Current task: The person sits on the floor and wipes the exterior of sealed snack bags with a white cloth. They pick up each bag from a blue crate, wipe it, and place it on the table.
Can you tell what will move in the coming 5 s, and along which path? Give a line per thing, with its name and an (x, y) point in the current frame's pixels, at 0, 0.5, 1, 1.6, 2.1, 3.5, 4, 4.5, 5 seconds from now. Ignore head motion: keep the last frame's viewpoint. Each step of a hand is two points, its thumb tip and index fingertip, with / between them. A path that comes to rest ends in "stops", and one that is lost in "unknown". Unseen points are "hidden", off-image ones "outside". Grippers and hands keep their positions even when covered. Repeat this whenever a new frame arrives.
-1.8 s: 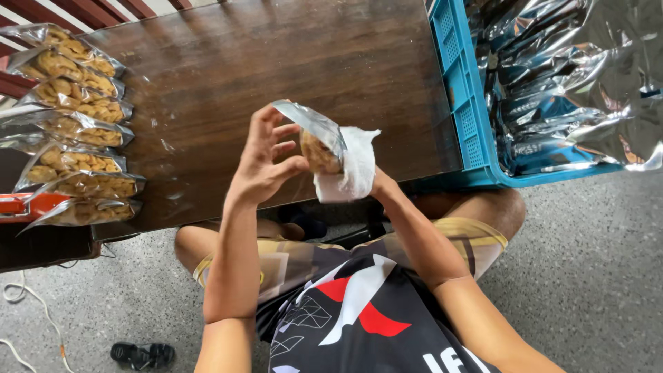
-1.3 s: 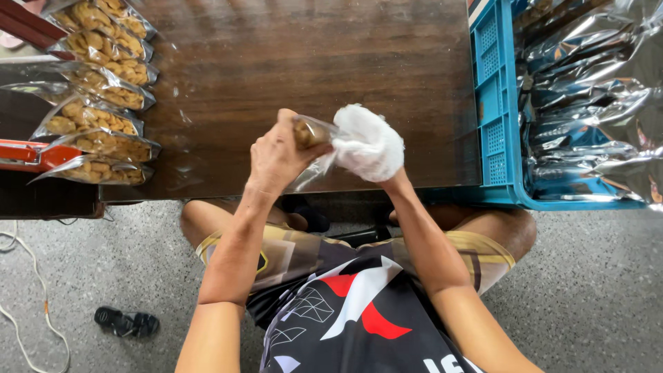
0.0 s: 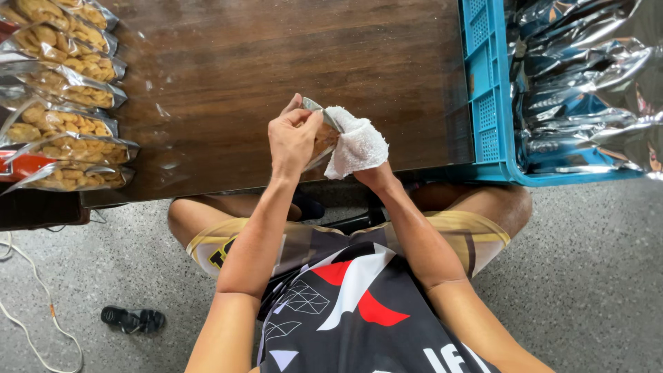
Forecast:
white cloth: (356, 145) (360, 146) (358, 136) (320, 125) (330, 105) (581, 174) (558, 94) (383, 102) (353, 112)
silver and clear snack bag: (321, 135) (309, 139) (299, 143) (271, 126) (118, 2) outside stops
silver and clear snack bag: hidden hidden hidden hidden hidden (610, 118) (534, 74) (346, 75) (310, 85)
left hand: (320, 112)/(322, 114) (341, 125)/(331, 129) (333, 123)/(326, 126) (294, 146)/(260, 116) (151, 7)/(89, 6) (625, 106)/(656, 83) (532, 83)/(512, 92) (345, 99)/(345, 112) (302, 103)/(304, 113)
right hand: (329, 139)/(320, 114) (347, 150)/(347, 132) (344, 136)/(341, 130) (298, 145)/(290, 111) (344, 100)/(346, 82) (604, 148)/(610, 142) (502, 80)/(519, 63) (343, 90)/(351, 69) (313, 96)/(320, 75)

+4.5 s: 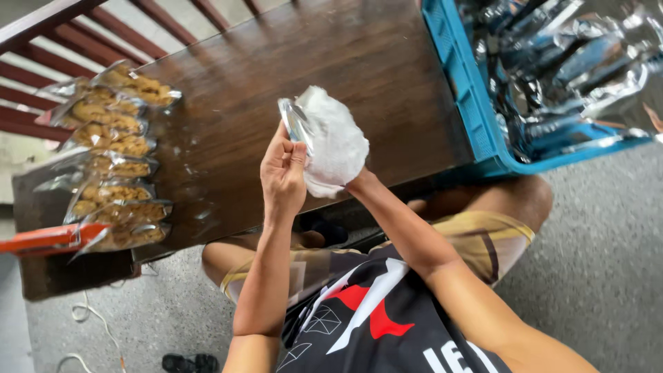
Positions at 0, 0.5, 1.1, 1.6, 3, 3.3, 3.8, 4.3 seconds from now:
white cloth: (334, 140) (310, 154) (286, 154) (296, 156) (319, 200) (328, 168) (316, 159) (332, 165)
silver and clear snack bag: (296, 124) (271, 140) (261, 135) (266, 131) (311, 139) (282, 160) (299, 180) (307, 177)
left hand: (300, 144)/(302, 155) (260, 157)/(264, 165) (259, 146)/(264, 159) (256, 146)/(262, 157) (287, 166)/(272, 127) (283, 170)/(258, 146) (305, 183)/(283, 158) (289, 151)/(292, 149)
right hand: (295, 138)/(299, 119) (271, 148)/(274, 130) (249, 157)/(247, 130) (296, 159)/(298, 145) (310, 195)/(297, 174) (323, 159)/(319, 146) (306, 162)/(303, 154) (322, 165)/(319, 158)

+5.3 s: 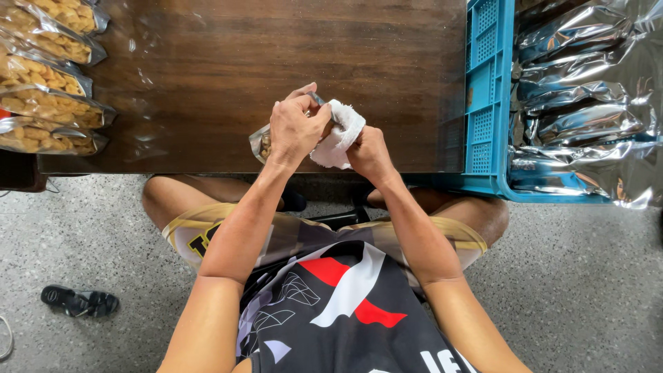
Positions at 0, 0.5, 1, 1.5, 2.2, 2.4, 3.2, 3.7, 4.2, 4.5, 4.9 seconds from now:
white cloth: (340, 135) (344, 141) (340, 142) (328, 124) (396, 88) (425, 91) (519, 148) (519, 146) (451, 65) (366, 101) (316, 92)
silver and clear snack bag: (285, 135) (285, 135) (282, 133) (285, 100) outside stops
silver and clear snack bag: hidden hidden hidden hidden hidden hidden hidden (612, 75) (426, 76) (367, 59) (345, 77)
left hand: (328, 106)/(319, 118) (337, 114)/(323, 117) (332, 114)/(324, 117) (262, 73)/(259, 81) outside outside (582, 88)/(628, 84) (602, 71)/(597, 62) (433, 78)/(441, 56) (358, 86)/(363, 63) (316, 89)/(323, 78)
right hand: (340, 137)/(335, 132) (340, 131)/(336, 131) (343, 124)/(343, 125) (329, 112)/(319, 104) (443, 88)/(416, 65) (463, 89)/(438, 71) (565, 139)/(571, 127) (565, 153)/(552, 136) (414, 110)/(433, 72) (348, 108)/(363, 72) (312, 120)/(312, 84)

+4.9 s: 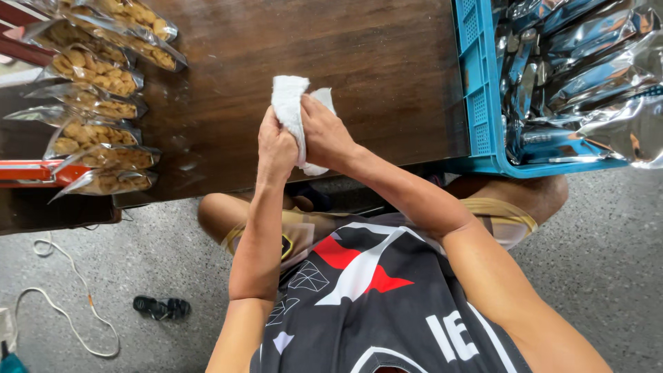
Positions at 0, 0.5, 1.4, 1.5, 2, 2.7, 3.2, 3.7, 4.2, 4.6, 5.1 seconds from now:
white cloth: (295, 114) (313, 119) (327, 122) (323, 122) (356, 137) (343, 137) (341, 144) (342, 147) (345, 146) (343, 148) (294, 92)
silver and clear snack bag: (312, 99) (294, 120) (304, 163) (301, 163) (314, 156) (307, 142) (292, 139) (292, 140) (292, 143) (283, 137) (180, 85)
left hand: (291, 113)/(297, 102) (297, 114)/(304, 107) (324, 140)/(304, 122) (320, 137)/(300, 120) (326, 132)/(316, 121) (311, 107)/(305, 105) (323, 114)/(317, 119) (331, 112)/(320, 118) (333, 116)/(327, 120) (319, 111)/(315, 116) (136, 73)/(156, 80)
right hand: (297, 139)/(290, 108) (302, 141)/(304, 104) (328, 123)/(326, 113) (324, 117)/(320, 113) (341, 131)/(338, 127) (339, 127)/(336, 125) (339, 134)/(334, 131) (338, 134)/(337, 129) (345, 127)/(344, 122) (339, 125)/(337, 123) (309, 64)/(299, 66)

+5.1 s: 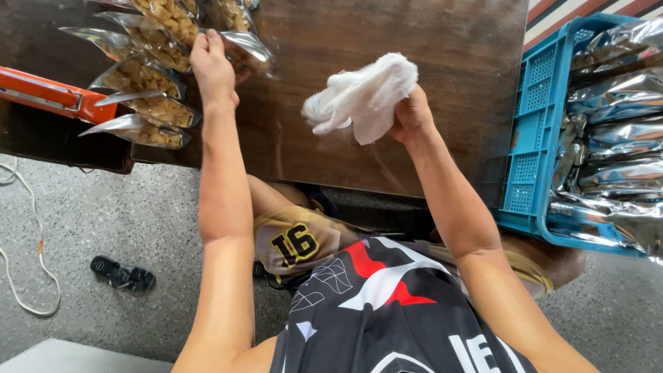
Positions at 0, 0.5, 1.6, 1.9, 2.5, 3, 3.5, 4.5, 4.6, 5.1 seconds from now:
white cloth: (365, 96) (463, 103) (588, 233) (637, 218) (440, 121) (389, 127) (404, 134) (408, 153) (419, 141) (390, 144)
silver and clear snack bag: (247, 54) (226, 21) stops
silver and clear snack bag: hidden hidden outside outside (584, 104) (429, 99) (428, 128) (399, 123) (393, 125) (376, 160)
left hand: (210, 30)/(227, 42) outside/(212, 14) (653, 175)/(643, 159) outside (446, 116)/(451, 95) (377, 117)/(376, 118) (391, 126)/(390, 132) (384, 131)/(370, 98) (380, 137)/(364, 107) (387, 157)/(377, 122)
right hand: (391, 74)/(377, 72) (520, 90)/(477, 72) (638, 262)/(622, 238) (626, 217)/(637, 194) (403, 139)/(411, 113) (372, 149)/(376, 124) (376, 150)/(393, 119) (402, 150)/(404, 129) (400, 141)/(403, 123) (387, 140)/(387, 130)

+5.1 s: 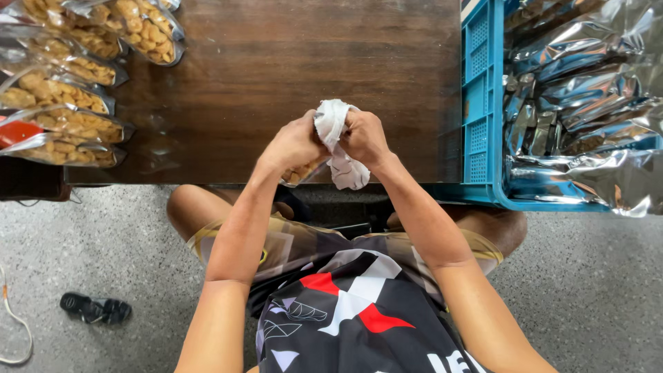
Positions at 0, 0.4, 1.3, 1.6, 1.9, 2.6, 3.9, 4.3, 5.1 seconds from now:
white cloth: (338, 140) (349, 150) (343, 153) (344, 152) (346, 157) (267, 92) (591, 173) (575, 160) (406, 85)
silver and clear snack bag: (306, 161) (318, 124) (296, 137) (287, 142) (281, 144) (165, 91) (183, 57) stops
silver and clear snack bag: hidden hidden hidden hidden hidden hidden hidden (613, 100) (383, 62)
left hand: (335, 154)/(321, 121) (329, 108)/(315, 106) (337, 114)/(328, 122) (338, 117)/(331, 120) (335, 122)/(328, 120) (178, 89)/(166, 76) unknown
right hand: (334, 137)/(332, 127) (354, 138)/(344, 135) (349, 139)/(341, 136) (350, 128)/(345, 127) (349, 129)/(342, 124) (289, 81)/(283, 73) (611, 153)/(604, 140) (593, 139)/(591, 132) (372, 95)/(381, 79)

